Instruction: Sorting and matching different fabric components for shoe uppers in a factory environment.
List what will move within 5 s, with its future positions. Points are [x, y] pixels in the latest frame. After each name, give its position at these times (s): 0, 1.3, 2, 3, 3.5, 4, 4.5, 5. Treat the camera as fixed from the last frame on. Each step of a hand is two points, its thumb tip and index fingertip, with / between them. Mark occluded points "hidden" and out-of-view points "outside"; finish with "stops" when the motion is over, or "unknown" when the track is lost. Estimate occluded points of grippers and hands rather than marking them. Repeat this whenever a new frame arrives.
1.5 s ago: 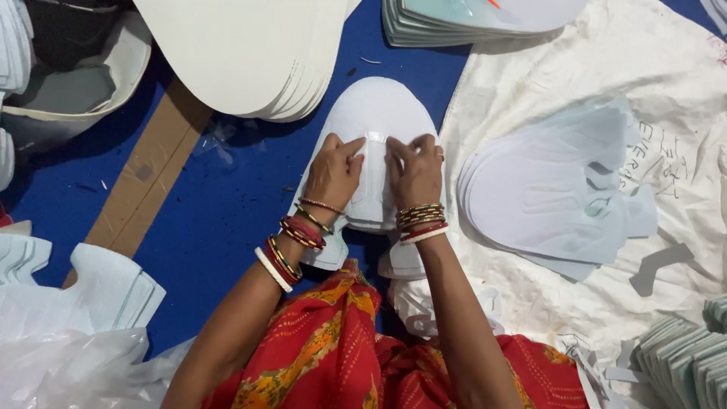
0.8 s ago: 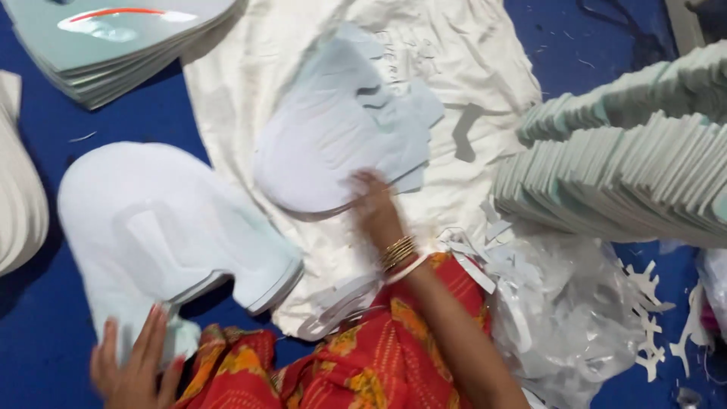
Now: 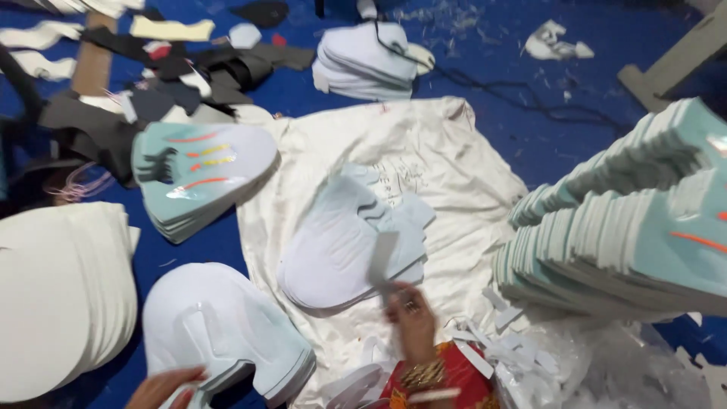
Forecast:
grey L-shaped fabric piece: [383, 264] [296, 314] [295, 308] [281, 281] [276, 272] [272, 265] [278, 332] [301, 366]
left hand: [194, 387]/[196, 368] [277, 305]/[294, 294] [280, 297]/[294, 288] [269, 269]/[279, 256] unknown
right hand: [393, 296]/[395, 284] [376, 66]/[381, 11] [376, 73]/[381, 16] [357, 44]/outside outside [721, 232]/[692, 217] [288, 357]/[280, 329] [315, 380]/[311, 362]

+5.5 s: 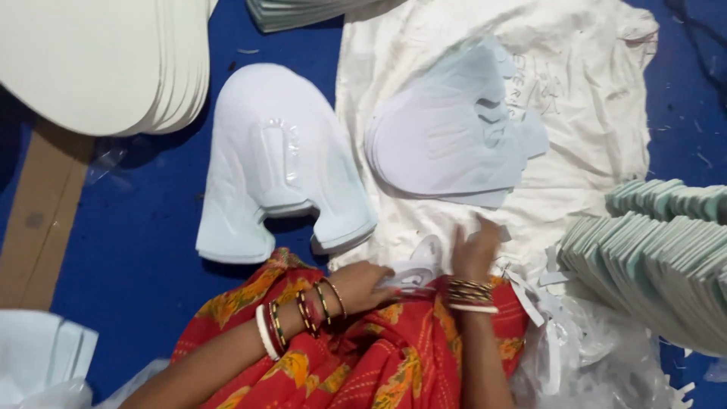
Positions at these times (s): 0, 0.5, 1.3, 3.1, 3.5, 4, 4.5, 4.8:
grey L-shaped fabric piece: [451, 253] [500, 257] stops
pale blue-white shoe upper: [449, 127] [449, 127] [451, 149] [463, 143] stops
left hand: [397, 292]/[391, 277] [382, 226]/[387, 217] [379, 216]/[387, 187] [396, 185]/[400, 177] [384, 174]/[381, 161] [380, 194]/[374, 175] [395, 190]/[377, 170] [395, 189]/[378, 171]
right hand: [453, 229]/[470, 220] [403, 197]/[405, 194] [414, 178]/[415, 184] outside [421, 152]/[436, 133] [473, 93]/[484, 75] outside outside

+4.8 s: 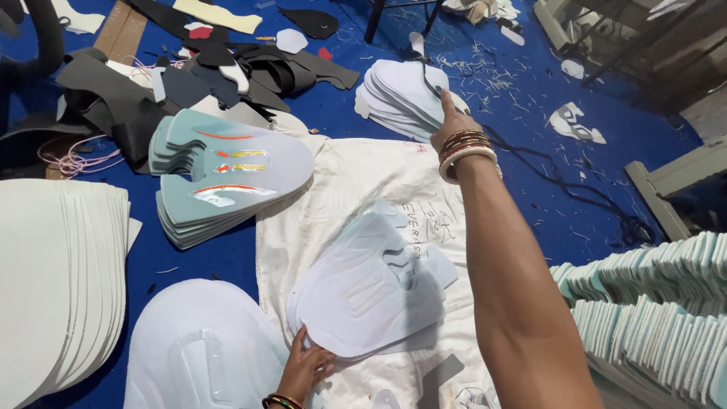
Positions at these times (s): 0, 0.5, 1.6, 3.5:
left hand: [321, 347]/[301, 332] [316, 349]/[298, 332] [316, 356]/[295, 337] [333, 341]/[324, 312]
right hand: [443, 138]/[447, 87] [442, 136]/[448, 84] [353, 218]/[358, 200] [392, 273]/[388, 275]

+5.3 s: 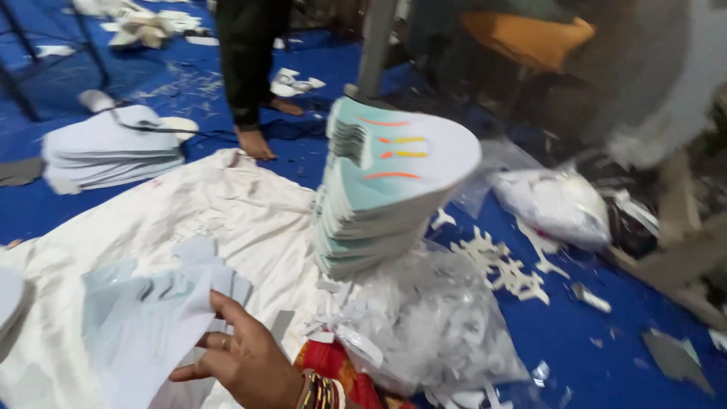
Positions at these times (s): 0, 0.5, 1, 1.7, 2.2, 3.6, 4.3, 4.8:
pale blue-white shoe upper: [148, 329] outside outside outside stops
right hand: [206, 350]/[195, 296] [177, 303]/[166, 298] outside [146, 397]/[149, 384] [230, 394]/[227, 381] [113, 408]/[113, 395] outside outside

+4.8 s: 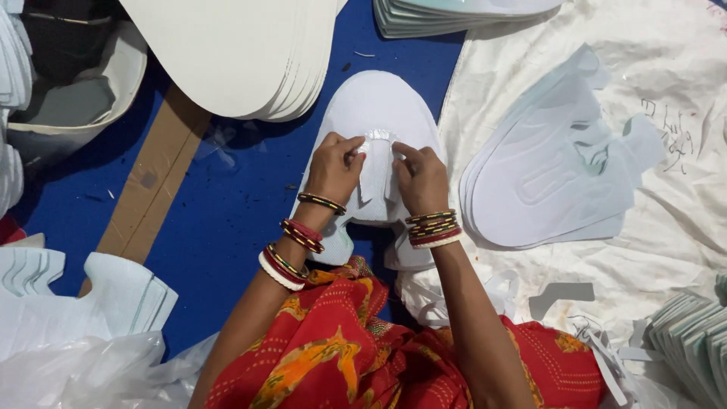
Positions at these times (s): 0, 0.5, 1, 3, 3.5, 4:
white U-shaped reinforcement strip: [377, 162] [389, 149] stops
left hand: [363, 156]/[363, 138] [376, 209]/[378, 165] [437, 242]/[453, 232] unknown
right hand: [397, 162]/[398, 144] [378, 208]/[391, 164] [483, 232]/[498, 222] unknown

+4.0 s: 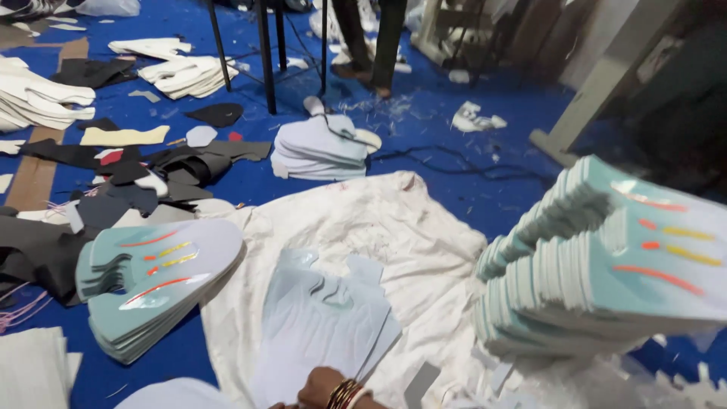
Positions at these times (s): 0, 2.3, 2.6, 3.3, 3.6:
pale blue-white shoe upper: [321, 324] [322, 301] [324, 272] [452, 172] [375, 335]
right hand: [310, 396]/[313, 394] [353, 242]/[355, 245] [361, 203]/[362, 207] [463, 135]/[460, 114] [357, 333]/[365, 293]

